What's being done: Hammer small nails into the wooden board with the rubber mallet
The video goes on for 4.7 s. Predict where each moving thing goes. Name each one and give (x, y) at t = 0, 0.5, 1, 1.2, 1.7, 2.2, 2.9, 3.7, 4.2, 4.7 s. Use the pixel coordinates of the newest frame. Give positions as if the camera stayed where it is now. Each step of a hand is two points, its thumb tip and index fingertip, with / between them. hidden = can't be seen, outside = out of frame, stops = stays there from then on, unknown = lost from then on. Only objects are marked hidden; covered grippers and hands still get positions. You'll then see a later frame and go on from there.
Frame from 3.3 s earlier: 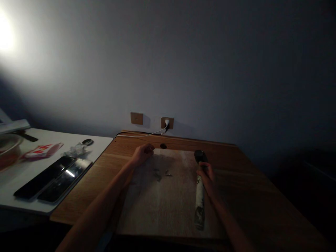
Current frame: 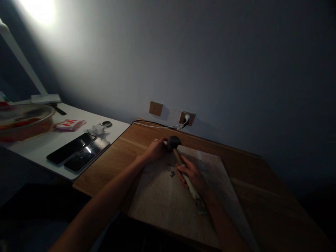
rubber mallet: (184, 172) (186, 171) (194, 168) (193, 169) (192, 169) (191, 170) (194, 169) (191, 172) (192, 171) (197, 169)
left hand: (164, 150)/(169, 143) (164, 150)/(169, 143) (165, 166)/(167, 163) (166, 163)/(168, 160) (169, 148)/(173, 147) (170, 150)/(174, 150) (170, 151)/(174, 144) (169, 151)/(174, 141) (171, 159)/(174, 152) (171, 163)/(174, 158)
right hand: (176, 166)/(173, 156) (177, 165)/(175, 157) (189, 162)/(189, 162) (188, 163)/(187, 162) (186, 163)/(185, 163) (185, 164)/(185, 162) (187, 163)/(187, 162) (183, 168)/(182, 164) (185, 167)/(185, 166) (190, 162)/(192, 162)

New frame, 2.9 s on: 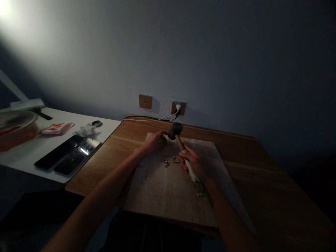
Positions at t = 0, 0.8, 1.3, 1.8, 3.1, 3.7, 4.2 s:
left hand: (163, 143)/(167, 136) (163, 143)/(167, 133) (164, 151)/(167, 143) (166, 154)/(167, 149) (162, 163)/(165, 162) (169, 144)/(174, 142) (167, 144)/(172, 143)

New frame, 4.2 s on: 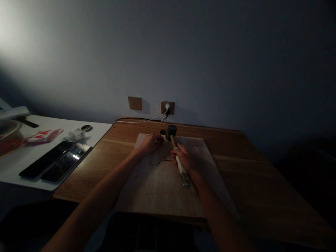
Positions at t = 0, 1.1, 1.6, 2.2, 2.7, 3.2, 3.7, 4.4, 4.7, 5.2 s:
rubber mallet: (177, 155) (176, 156) (176, 157) (181, 154) (195, 151) (197, 157) stops
left hand: (159, 144)/(163, 142) (159, 144)/(162, 136) (160, 144)/(162, 136) (160, 145)/(161, 136) (156, 153)/(161, 151) (163, 138)/(168, 139) (164, 141)/(167, 142) (164, 142)/(167, 142) (165, 142)/(168, 143) (163, 143)/(170, 141)
right hand: (171, 150)/(173, 149) (169, 154)/(169, 154) (169, 155)/(169, 154) (176, 142)/(175, 145) (183, 141)/(187, 145) (187, 146)/(190, 152) stops

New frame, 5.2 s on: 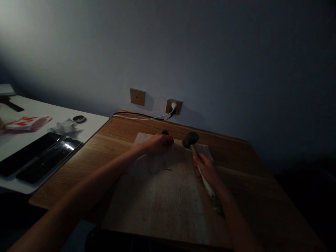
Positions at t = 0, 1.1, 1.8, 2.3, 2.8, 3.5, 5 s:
rubber mallet: (201, 169) (192, 172) (198, 167) (199, 167) (200, 166) (200, 166) (200, 174)
left hand: (165, 147)/(173, 146) (168, 147)/(173, 136) (165, 166)/(166, 158) (165, 169)/(169, 166) (172, 146)/(177, 146) (172, 147)/(174, 148) (174, 150)/(179, 138)
right hand: (192, 156)/(193, 160) (184, 164)/(182, 165) (191, 158)/(190, 162) (192, 157)/(191, 161) (192, 157)/(191, 160) (193, 157)/(192, 160) (192, 165)/(191, 170)

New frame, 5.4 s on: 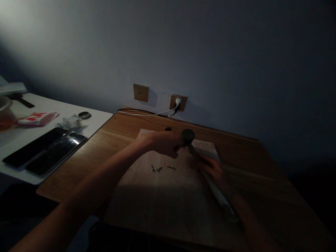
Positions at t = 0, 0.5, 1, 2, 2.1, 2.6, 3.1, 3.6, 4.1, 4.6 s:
rubber mallet: (205, 172) (209, 167) (212, 166) (215, 167) (222, 170) (212, 173) (211, 173) (213, 169) (213, 168) (215, 165)
left hand: (173, 156)/(173, 153) (180, 164)/(186, 169) (186, 147)/(188, 147) (184, 146)/(188, 141) (184, 146)/(189, 139) (185, 146)/(187, 132) (164, 167)/(172, 158) (172, 173)/(178, 172) (174, 177)/(185, 170) (189, 149)/(193, 153)
right hand: (195, 163)/(192, 156) (201, 157)/(199, 158) (204, 155)/(204, 157) (208, 157)/(207, 158) (211, 158)/(210, 160) (199, 162)/(201, 168) (201, 160)/(199, 161) (204, 157)/(204, 161) (205, 157)/(204, 161) (209, 154)/(208, 156)

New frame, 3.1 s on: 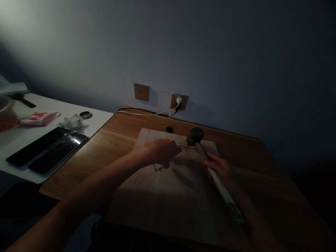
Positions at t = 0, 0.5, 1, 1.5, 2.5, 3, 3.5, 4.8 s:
rubber mallet: (213, 172) (214, 168) (215, 167) (216, 164) (219, 164) (224, 165) (227, 172) (219, 173)
small metal nail: hidden hidden hidden (203, 146) (198, 143) (197, 143) (195, 144) hidden
left hand: (166, 166)/(173, 157) (173, 172)/(179, 171) (176, 176)/(186, 169) (190, 148)/(195, 152) (191, 146)/(199, 146) (191, 147)/(197, 144) (190, 147)/(198, 140) (149, 167)/(156, 166)
right hand: (202, 159)/(201, 161) (205, 156)/(205, 160) (206, 156)/(206, 160) (210, 153)/(209, 155) (212, 152)/(211, 154) (217, 153)/(214, 152) (214, 154)/(213, 155) (206, 156)/(208, 156)

